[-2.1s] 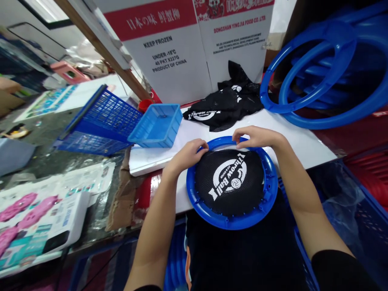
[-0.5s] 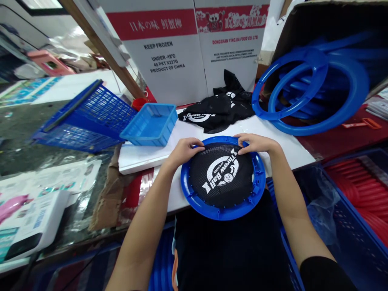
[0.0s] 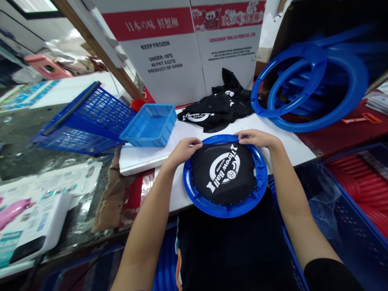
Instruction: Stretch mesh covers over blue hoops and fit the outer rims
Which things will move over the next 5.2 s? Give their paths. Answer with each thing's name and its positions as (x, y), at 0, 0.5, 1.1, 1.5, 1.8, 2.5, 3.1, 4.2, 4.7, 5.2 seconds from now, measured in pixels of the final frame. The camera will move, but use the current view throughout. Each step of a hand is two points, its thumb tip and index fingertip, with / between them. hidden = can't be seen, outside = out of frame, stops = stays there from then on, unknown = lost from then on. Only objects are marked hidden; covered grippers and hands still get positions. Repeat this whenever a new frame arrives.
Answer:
left hand: (203, 145)/(203, 148) (206, 146)/(203, 147) (204, 146)/(203, 140) (201, 148)/(200, 145) (201, 147)/(201, 146) (213, 162)/(209, 157) (208, 147)/(204, 149) (205, 144)/(204, 149) stops
right hand: (238, 143)/(241, 143) (240, 142)/(244, 143) (238, 142)/(240, 142) (232, 148)/(229, 147) (233, 150)/(233, 149) (231, 154)/(233, 150) (230, 143)/(231, 144) (230, 141)/(232, 144) (225, 150)/(217, 148) (224, 147)/(223, 147)

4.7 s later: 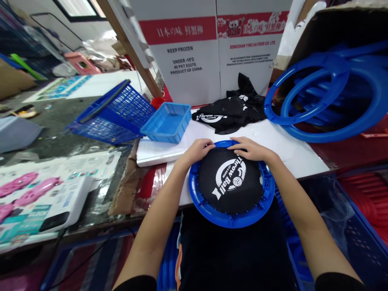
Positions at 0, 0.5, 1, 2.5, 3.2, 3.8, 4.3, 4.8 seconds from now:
left hand: (214, 145)/(214, 149) (215, 144)/(215, 149) (221, 150)/(222, 150) (222, 145)/(220, 146) (220, 145)/(223, 145) (218, 146)/(220, 145) (222, 149)/(223, 151) (217, 145)/(220, 144)

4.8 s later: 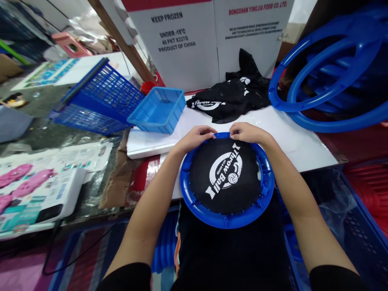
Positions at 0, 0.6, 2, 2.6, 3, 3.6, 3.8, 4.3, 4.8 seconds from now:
left hand: (214, 135)/(217, 135) (221, 139)/(221, 140) (219, 137)/(216, 141) (220, 143)/(220, 144) (222, 155)/(220, 151) (213, 140)/(212, 142) (214, 139)/(212, 139) (215, 137)/(213, 140) (212, 139)/(212, 141)
right hand: (233, 137)/(231, 140) (223, 137)/(222, 138) (244, 155)/(241, 153) (233, 153)/(225, 143) (229, 152)/(225, 148) (229, 137)/(229, 139) stops

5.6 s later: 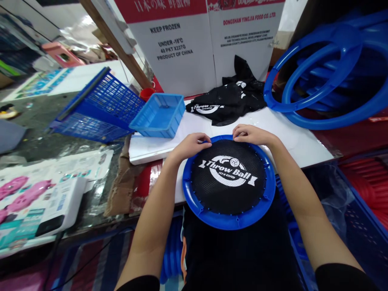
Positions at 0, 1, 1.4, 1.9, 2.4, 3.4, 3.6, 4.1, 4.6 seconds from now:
blue hoop with black Throw Ball mesh: (229, 183) (228, 183) (227, 183) (227, 184) (228, 185) (228, 185) (227, 185) (226, 186) (221, 180)
left hand: (211, 144)/(211, 145) (220, 138)/(220, 141) (217, 139)/(218, 141) (218, 139)/(217, 142) (217, 139)/(217, 142) (217, 138)/(217, 142) (216, 139)/(217, 142) (218, 143)/(224, 144) (212, 140)/(219, 136)
right hand: (233, 140)/(234, 142) (224, 138)/(224, 140) (224, 138)/(224, 140) (224, 139)/(224, 140) (224, 138)/(224, 141) (224, 138)/(223, 140) (224, 138)/(224, 140) (225, 139)/(225, 142) (266, 112)/(262, 105)

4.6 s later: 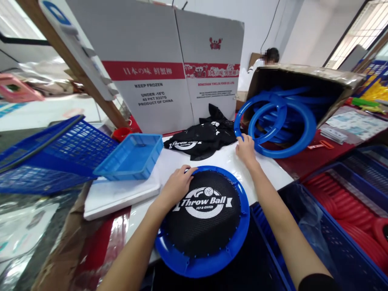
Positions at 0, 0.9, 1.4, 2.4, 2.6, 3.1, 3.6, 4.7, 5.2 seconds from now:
blue hoop with black Throw Ball mesh: (202, 219) (208, 214) (208, 214) (206, 216) (206, 215) (208, 217) (210, 207) (208, 206) (215, 213)
blue outer rim ring: (261, 118) (263, 134) (258, 135) (258, 135) (258, 135) (259, 141) (206, 117) (188, 235) (188, 230)
left hand: (191, 175)/(198, 170) (199, 181)/(202, 173) (198, 183)/(208, 176) (198, 177)/(205, 173) (196, 181)/(205, 174) outside (214, 267)/(219, 249) (217, 250)/(219, 212) (211, 270)/(210, 228)
right hand: (238, 146)/(234, 140) (242, 154)/(238, 148) (236, 154)/(233, 148) (236, 155)/(232, 150) (235, 154)/(233, 148) (230, 153)/(232, 144) (281, 156)/(263, 161) (235, 251)/(216, 223) (233, 232)/(214, 210)

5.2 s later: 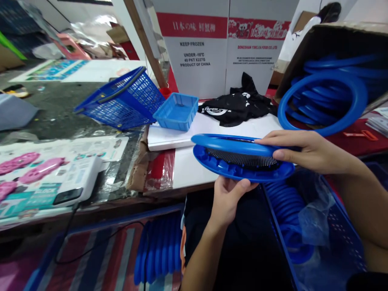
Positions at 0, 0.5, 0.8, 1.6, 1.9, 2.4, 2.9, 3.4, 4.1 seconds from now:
blue outer rim ring: (240, 145) (253, 145) (250, 159) (247, 160) (247, 160) (248, 160) (246, 165) (245, 164) (240, 165)
left hand: (249, 178)/(242, 165) (261, 181)/(250, 168) (261, 183)/(253, 169) (260, 182)/(253, 165) (259, 182)/(255, 169) (256, 183)/(255, 173) (233, 178)/(241, 174) (240, 182)/(232, 185) (243, 192)/(233, 193)
right hand: (270, 157)/(253, 145) (304, 160)/(292, 145) (306, 180)/(289, 165) (302, 176)/(285, 162) (302, 177)/(286, 164) (302, 179)/(286, 166) (286, 189)/(272, 182) (270, 194)/(259, 191) (276, 174)/(270, 173)

